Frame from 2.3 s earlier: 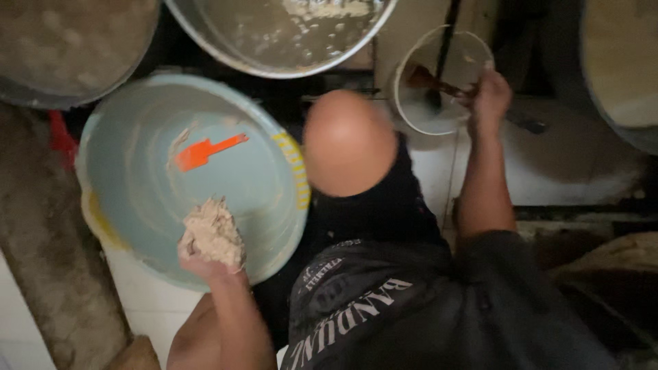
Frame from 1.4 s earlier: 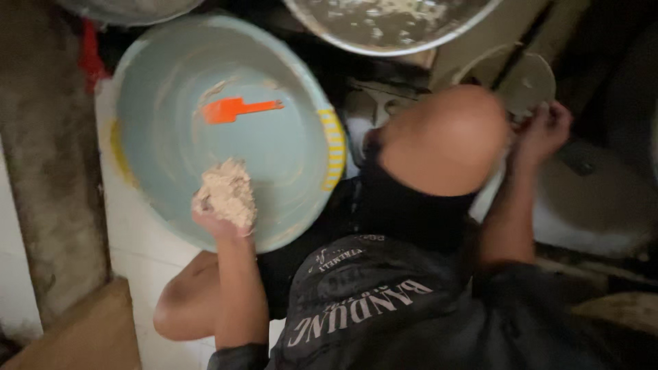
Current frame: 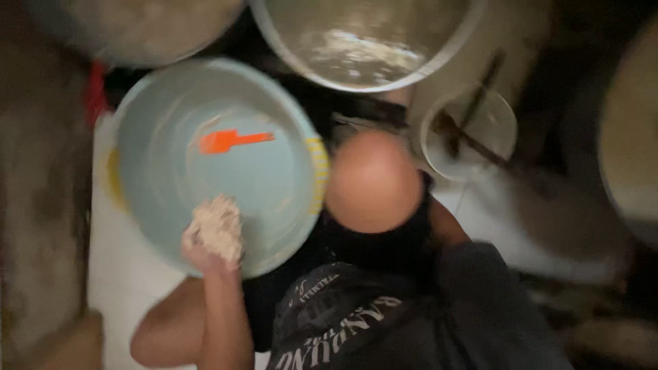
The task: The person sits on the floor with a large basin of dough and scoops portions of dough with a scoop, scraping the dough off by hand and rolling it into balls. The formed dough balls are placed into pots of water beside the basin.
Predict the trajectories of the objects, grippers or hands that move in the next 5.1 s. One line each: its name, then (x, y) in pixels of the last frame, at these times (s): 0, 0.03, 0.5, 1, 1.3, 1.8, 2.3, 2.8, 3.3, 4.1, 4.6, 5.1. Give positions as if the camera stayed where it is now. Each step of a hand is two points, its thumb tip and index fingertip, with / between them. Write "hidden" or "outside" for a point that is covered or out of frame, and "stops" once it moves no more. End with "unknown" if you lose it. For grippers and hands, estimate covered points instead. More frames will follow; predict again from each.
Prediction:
white scoop with black handle: hidden hidden hidden hidden (268, 151) (303, 200) (336, 165) outside (374, 23) (315, 125) (297, 161) outside
lump of beige dough: (218, 228) (219, 228) (242, 209) (235, 201) (238, 206) (234, 203) (253, 186) (275, 167) (289, 165) (279, 158) (275, 166) (305, 159)
left hand: (195, 222)/(208, 215) (196, 223)/(208, 218) (218, 200)/(230, 181) (211, 196)/(218, 181) (212, 205)/(221, 184) (210, 202)/(218, 182) (231, 182)/(239, 166) (256, 149)/(271, 147) (300, 154)/(296, 162) (302, 147)/(285, 155) (313, 159)/(302, 150) (319, 164)/(311, 167)
right hand: (387, 170)/(396, 160) (389, 172)/(398, 162) (448, 175)/(455, 167) (360, 133)/(352, 123) (274, 152)/(277, 151) (315, 199)/(308, 193) (344, 149)/(337, 148) outside (420, 25)/(442, 14) (340, 131)/(331, 122) (313, 165)/(302, 158) (377, 18)/outside

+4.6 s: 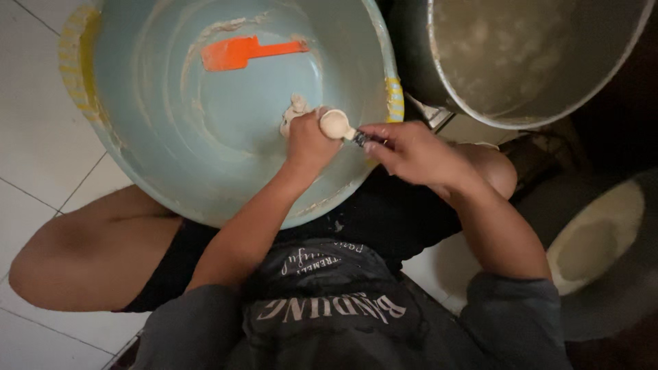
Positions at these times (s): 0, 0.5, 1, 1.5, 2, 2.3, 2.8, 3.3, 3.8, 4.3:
white scoop with black handle: (350, 133) (482, 17) (427, 73) (361, 131) (475, 28) (503, 9) (364, 135) (475, 27) (403, 110) (374, 134)
lump of beige dough: (298, 114) (306, 116) (321, 113) (307, 113) (313, 121) (334, 125) (335, 118) (323, 123) (341, 119) (309, 101)
left hand: (341, 131)/(336, 116) (319, 130)/(306, 127) (346, 116)/(333, 122) (347, 126)/(343, 113) (339, 124)/(320, 119) (343, 110)/(340, 116) (359, 128)/(347, 120) (343, 119)/(326, 116) (363, 124)/(349, 126) (326, 119)/(322, 99)
right hand: (367, 147)/(355, 132) (482, 46)/(488, 23) (450, 111)/(446, 88) (386, 150)/(372, 131) (481, 59)/(489, 33) (497, 58)/(509, 41) (390, 156)/(382, 134) (479, 70)/(481, 48) (428, 138)/(423, 110) (403, 155)/(388, 130)

